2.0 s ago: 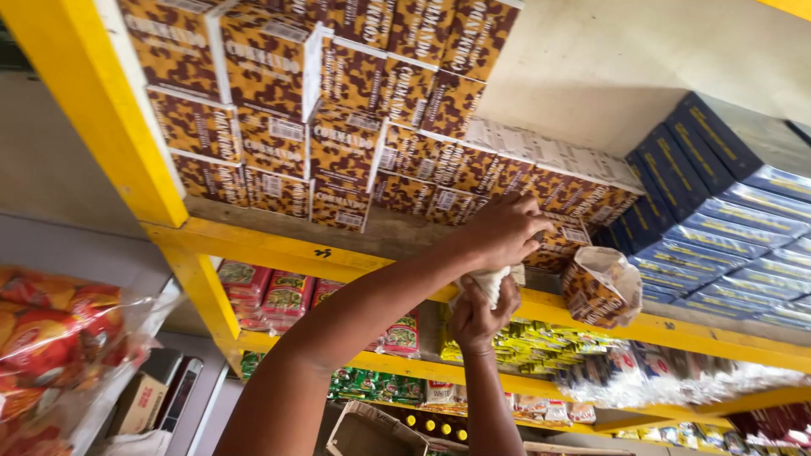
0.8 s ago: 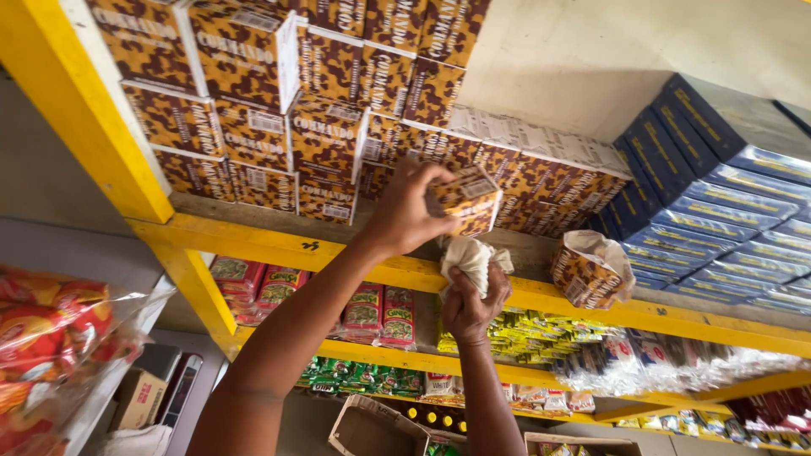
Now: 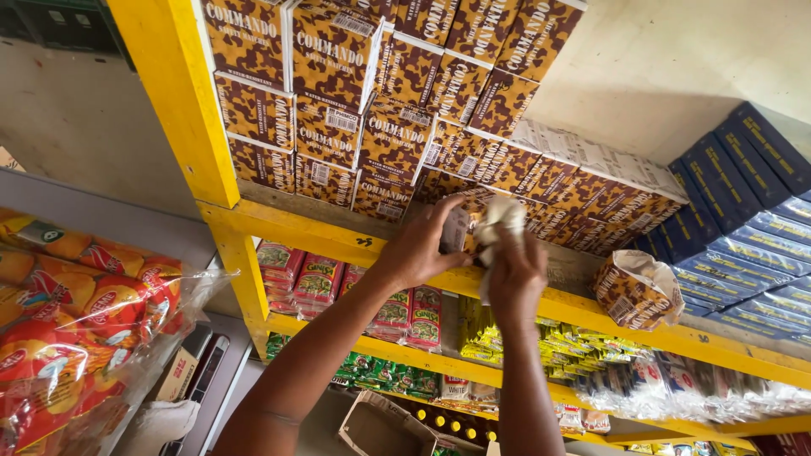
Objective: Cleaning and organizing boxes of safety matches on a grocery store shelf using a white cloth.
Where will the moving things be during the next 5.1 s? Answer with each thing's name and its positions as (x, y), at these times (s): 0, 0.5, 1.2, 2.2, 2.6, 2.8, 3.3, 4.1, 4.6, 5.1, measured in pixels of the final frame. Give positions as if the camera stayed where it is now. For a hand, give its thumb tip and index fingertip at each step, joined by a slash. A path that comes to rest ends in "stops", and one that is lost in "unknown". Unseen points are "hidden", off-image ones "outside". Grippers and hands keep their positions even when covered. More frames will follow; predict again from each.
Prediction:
white cloth: (501, 225) (544, 247) (500, 231) (485, 228) (493, 227) (499, 231) (506, 252) stops
left hand: (467, 257)/(462, 193) (453, 251)/(459, 201) (445, 248)/(461, 205) (460, 250)/(448, 196) (460, 249)/(448, 194) (457, 250)/(449, 196) (460, 251)/(475, 215) (476, 251)/(455, 202) (458, 248)/(455, 183) (453, 248)/(453, 189)
right hand: (504, 245)/(496, 230) (551, 238)/(559, 227) (490, 232)/(504, 221) (487, 229)/(498, 224) (492, 223)/(503, 223) (497, 229)/(509, 229) (520, 226)/(524, 224) (508, 232)/(515, 227) stops

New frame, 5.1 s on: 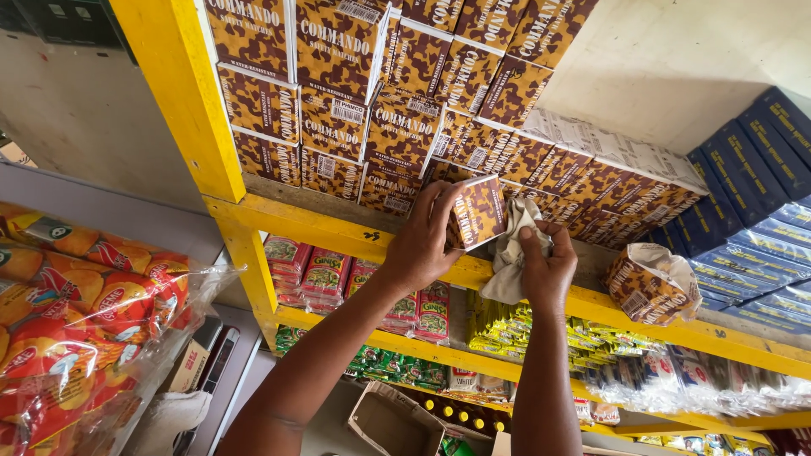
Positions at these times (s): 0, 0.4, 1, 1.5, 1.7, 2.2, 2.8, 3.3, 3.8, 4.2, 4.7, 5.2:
white cloth: (512, 251) (512, 250) (512, 250) (513, 249) (504, 224) (486, 215) (502, 242) (517, 245) (511, 222) (514, 220) (536, 241) (537, 241)
camouflage-print match pack: (476, 213) (477, 215) (478, 214) (478, 215) (468, 214) (460, 216) (471, 209) (478, 212) (474, 223) (475, 221) (482, 219) (480, 216)
left hand: (460, 245)/(460, 184) (461, 244)/(460, 185) (461, 243)/(460, 185) (461, 244)/(460, 186) (458, 247)/(461, 186) (459, 245)/(464, 191) (459, 247)/(483, 197) (471, 245)/(460, 187) (455, 245)/(473, 197) (457, 243)/(472, 197) (459, 241)/(475, 191) (458, 238)/(460, 192)
right hand: (521, 229)/(529, 225) (520, 229)/(527, 226) (519, 229)/(527, 225) (524, 226)/(531, 225) (507, 227)/(516, 219) (483, 219)/(489, 214) (507, 219)/(511, 220) (552, 216)/(542, 219) (517, 210)/(527, 208) (518, 211)/(531, 211) (548, 227)/(560, 228) (551, 226)/(560, 227)

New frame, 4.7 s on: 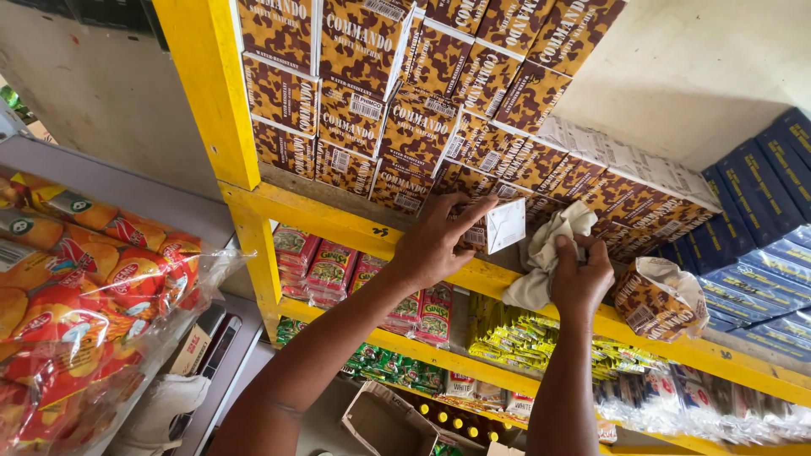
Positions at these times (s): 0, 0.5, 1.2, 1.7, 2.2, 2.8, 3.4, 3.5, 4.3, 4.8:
camouflage-print match pack: (494, 225) (492, 222) (483, 217) (495, 213) (482, 202) (471, 202) (480, 206) (492, 194) (440, 61) (445, 58)
left hand: (470, 245)/(490, 196) (469, 243)/(474, 197) (514, 227)/(520, 173) (488, 190)/(503, 181) (466, 205)/(473, 201) (440, 218)/(491, 198) (437, 203)/(479, 195) (450, 200)/(483, 179) (410, 94)/(415, 25) (474, 142)/(483, 87)

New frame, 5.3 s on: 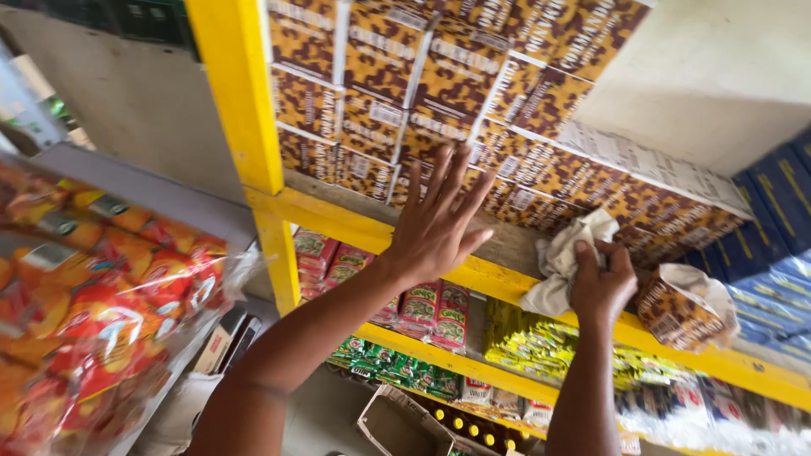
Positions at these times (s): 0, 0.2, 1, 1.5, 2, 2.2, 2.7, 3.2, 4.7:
white cloth: (566, 257) (566, 262) (578, 268) (578, 269) (576, 267) (573, 269) (567, 279) (640, 377) (710, 389)
torn-open camouflage match pack: (686, 308) (686, 308) (686, 308) (686, 308) (686, 308) (686, 308) (686, 308) (686, 308) (756, 310)
left hand: (490, 227)/(493, 173) (473, 254)/(467, 241) (476, 248)/(458, 251) (470, 244)/(451, 249) (472, 247)/(456, 250) (467, 257)/(458, 254) (474, 253)/(457, 256) (473, 245)/(460, 248) (716, 328)/(743, 283)
right hand: (582, 245)/(596, 243) (579, 248)/(590, 247) (595, 253)/(602, 255) (594, 255)/(600, 256) (591, 252)/(597, 254) (584, 254)/(596, 252) (610, 265)/(597, 280) (653, 333)/(769, 366) (731, 375)/(781, 344)

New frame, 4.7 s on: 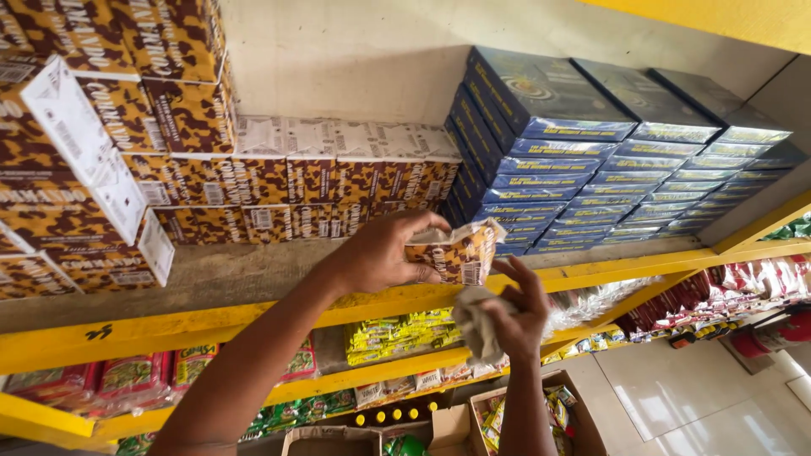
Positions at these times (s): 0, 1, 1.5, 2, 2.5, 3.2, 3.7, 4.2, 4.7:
white cloth: (476, 320) (490, 287) (491, 286) (497, 287) (488, 288) stops
torn-open camouflage match pack: (456, 253) (564, 53) stops
left hand: (436, 282)/(444, 232) (436, 133)/(431, 99) (332, 166)/(332, 150) (303, 167)/(316, 173) (441, 179)/(439, 167) (434, 173)/(433, 165) (417, 189)/(423, 157) (401, 174)/(436, 144) (420, 172)/(447, 147)
right hand: (483, 303)/(513, 256) (504, 261)/(515, 266) (505, 262)/(516, 272) (525, 265)/(519, 273) (517, 267)/(515, 273) stops

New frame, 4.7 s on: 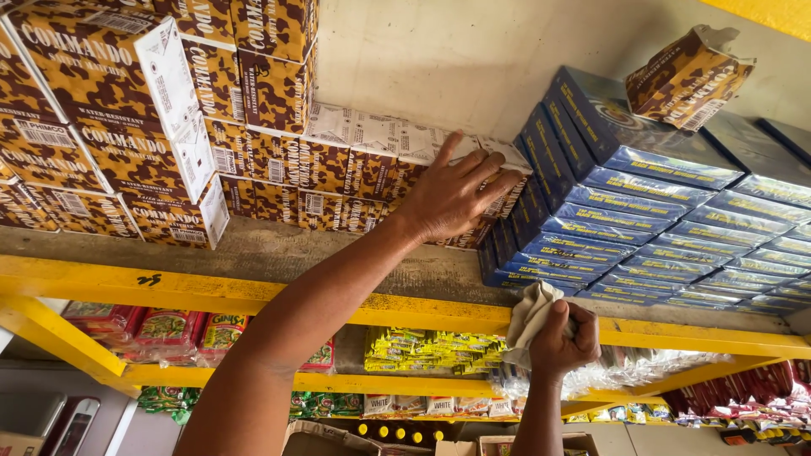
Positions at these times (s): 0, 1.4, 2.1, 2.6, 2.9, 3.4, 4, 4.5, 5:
white cloth: (530, 323) (535, 324) (515, 302) (413, 238) (410, 259) (398, 266) (445, 285) (397, 258) (420, 258)
camouflage-print match pack: (511, 175) (400, 253) (383, 253) (374, 268) (370, 272) (364, 277) (380, 255) (367, 269) (386, 253)
left hand: (481, 189)/(515, 167) (379, 277)/(344, 204) (373, 282)/(374, 225) (372, 286)/(379, 234) (374, 285)/(379, 241) (381, 286)/(381, 241) (384, 292)/(358, 208) (376, 296)/(379, 233) (380, 297)/(386, 222)
right hand: (564, 302)/(560, 311) (574, 295)/(571, 307) (574, 271)/(564, 283) (414, 255)/(422, 235) (404, 270)/(416, 257) (387, 283)/(403, 274) (456, 263)/(460, 264) (394, 265)/(401, 237) (417, 264)/(429, 243)

